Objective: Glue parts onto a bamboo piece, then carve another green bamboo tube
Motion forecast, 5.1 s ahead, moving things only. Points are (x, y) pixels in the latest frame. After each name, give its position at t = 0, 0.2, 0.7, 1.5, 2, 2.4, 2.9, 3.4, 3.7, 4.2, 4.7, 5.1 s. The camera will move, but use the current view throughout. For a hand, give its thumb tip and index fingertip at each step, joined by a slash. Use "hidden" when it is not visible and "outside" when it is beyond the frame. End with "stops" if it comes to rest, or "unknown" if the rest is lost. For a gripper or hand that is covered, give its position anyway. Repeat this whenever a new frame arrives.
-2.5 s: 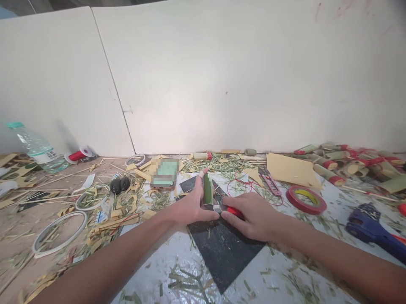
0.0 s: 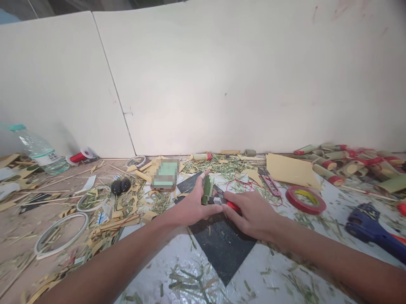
green bamboo tube: (207, 190) (209, 189) (208, 190) (206, 189) (207, 189) (207, 191) (209, 191) (205, 188) (204, 187) (201, 185) (208, 180) (206, 176)
red utility knife: (233, 206) (232, 208) (231, 207) (232, 199) (233, 203) (232, 210) (232, 206) (232, 201) (232, 197) (252, 173) (240, 191) (233, 187)
black cutting mat: (219, 229) (218, 229) (218, 229) (218, 228) (222, 233) (224, 237) stops
left hand: (225, 206)/(209, 173) (225, 210)/(211, 174) (226, 206)/(213, 176) (225, 194)/(214, 179) (217, 208)/(213, 176) (225, 214)/(212, 173) (227, 205)/(216, 178) unknown
right hand: (223, 206)/(232, 211) (223, 208)/(232, 213) (223, 207)/(231, 213) (224, 193)/(231, 200) (224, 202)/(232, 210) (221, 211)/(231, 218) (221, 205)/(230, 213) (222, 200)/(231, 206) (223, 195)/(231, 201) (241, 171)/(245, 179) (220, 194)/(225, 199) (219, 189)/(215, 191)

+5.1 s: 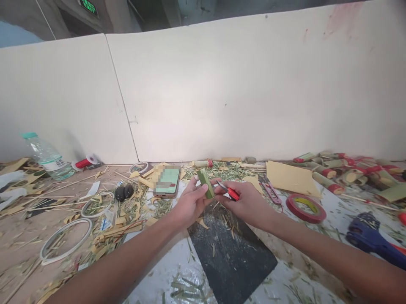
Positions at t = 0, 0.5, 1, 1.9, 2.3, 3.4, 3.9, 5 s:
green bamboo tube: (206, 183) (207, 186) (204, 185) (207, 185) (210, 188) (207, 195) stops
red utility knife: (233, 194) (234, 188) (239, 185) (239, 193) (239, 184) (236, 214) (236, 216) (238, 203)
black cutting mat: (227, 245) (227, 245) (227, 245) (227, 245) (227, 245) (227, 245) (216, 247) (214, 247)
left hand: (211, 183)/(209, 175) (214, 186)/(210, 179) (213, 185)/(203, 179) (216, 187)/(206, 182) (222, 190)/(222, 185) (223, 202)/(219, 192) (220, 199)/(210, 200) (220, 196)/(210, 199)
right hand: (219, 196)/(216, 198) (222, 187)/(227, 195) (221, 186)/(220, 188) (220, 183)/(216, 186) (221, 185)/(215, 185) (217, 201)/(229, 214) (216, 198)/(229, 215) (222, 185)/(234, 206)

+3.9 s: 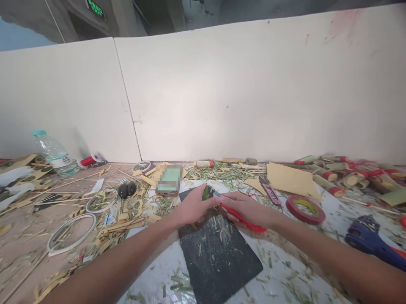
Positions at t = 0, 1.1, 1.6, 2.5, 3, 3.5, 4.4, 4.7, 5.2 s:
red utility knife: (237, 215) (239, 202) (240, 218) (238, 214) (239, 215) (236, 212) (235, 204) (235, 212) (236, 204)
black cutting mat: (216, 243) (215, 243) (213, 244) (212, 243) (212, 243) (213, 241) (206, 245) (205, 246) (208, 244)
left hand: (222, 198)/(212, 199) (222, 195)/(211, 198) (225, 206)/(216, 195) (222, 198)/(212, 200) (223, 202)/(214, 199) (218, 194)/(215, 195) (218, 192)/(208, 199) (220, 202)/(212, 197) (220, 194)/(211, 198)
right hand: (217, 196)/(230, 214) (223, 184)/(235, 204) (218, 204)/(236, 218) (218, 193)/(233, 210) (217, 203)/(234, 216) (219, 195)/(234, 212) (220, 183)/(231, 204) (216, 198)/(233, 212) (219, 186)/(232, 206)

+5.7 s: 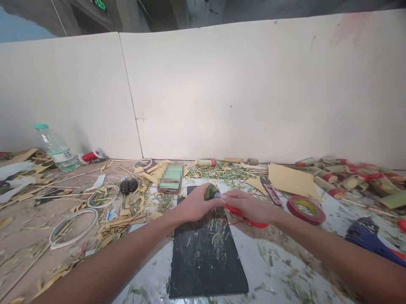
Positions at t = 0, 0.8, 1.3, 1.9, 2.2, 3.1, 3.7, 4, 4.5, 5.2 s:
red utility knife: (238, 212) (237, 208) (241, 213) (237, 209) (240, 210) (236, 204) (236, 205) (242, 213) (242, 211) (241, 209)
left hand: (227, 198)/(216, 198) (223, 193)/(212, 196) (225, 201)/(217, 197) (221, 194)/(213, 196) (224, 198)/(214, 194) (219, 191)/(209, 196) (220, 193)/(209, 197) (225, 201)/(213, 198) (225, 198)/(212, 197) (221, 198)/(214, 197)
right hand: (218, 197)/(234, 211) (220, 189)/(235, 208) (219, 198)/(236, 214) (220, 188)/(233, 207) (219, 193)/(235, 209) (222, 183)/(233, 204) (223, 183)/(234, 202) (220, 197)/(238, 213) stops

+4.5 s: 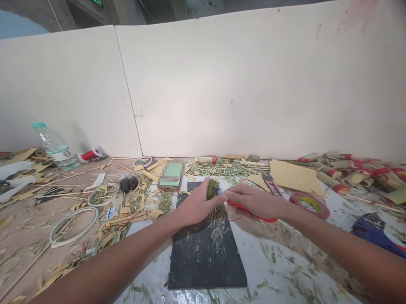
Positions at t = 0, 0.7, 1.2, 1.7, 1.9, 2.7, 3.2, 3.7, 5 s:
red utility knife: (244, 209) (243, 206) (241, 202) (242, 202) (242, 200) (243, 205) (242, 202) (244, 201) (242, 198)
black cutting mat: (206, 236) (207, 240) (201, 241) (199, 238) (200, 235) (194, 234) (194, 234) (193, 237) (193, 237)
left hand: (226, 195)/(213, 194) (222, 196)/(215, 194) (223, 192)/(213, 196) (223, 190)/(213, 195) (222, 188)/(216, 191) (227, 195)/(217, 191) stops
right hand: (221, 192)/(240, 207) (222, 192)/(241, 208) (223, 183)/(238, 200) (223, 182)/(238, 200) (223, 183)/(238, 200) (220, 191)/(237, 206) (222, 188)/(238, 202) (224, 184)/(237, 197) (224, 185)/(238, 198)

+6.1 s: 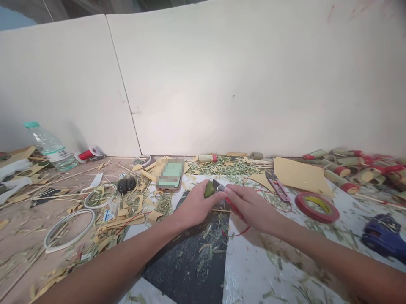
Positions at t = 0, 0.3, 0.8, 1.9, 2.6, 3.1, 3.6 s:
red utility knife: (239, 208) (242, 209) (242, 206) (243, 195) (243, 211) (241, 209) (239, 207)
left hand: (226, 193)/(215, 195) (230, 200)/(217, 196) (227, 199)/(214, 197) (227, 196)/(216, 198) (230, 204)/(217, 198) (227, 202)/(214, 199) (225, 196)/(213, 198)
right hand: (223, 187)/(236, 204) (223, 192)/(241, 207) (224, 190)/(240, 206) (228, 182)/(243, 197) (223, 198)/(240, 212) (222, 195)/(239, 210) (223, 189)/(237, 205)

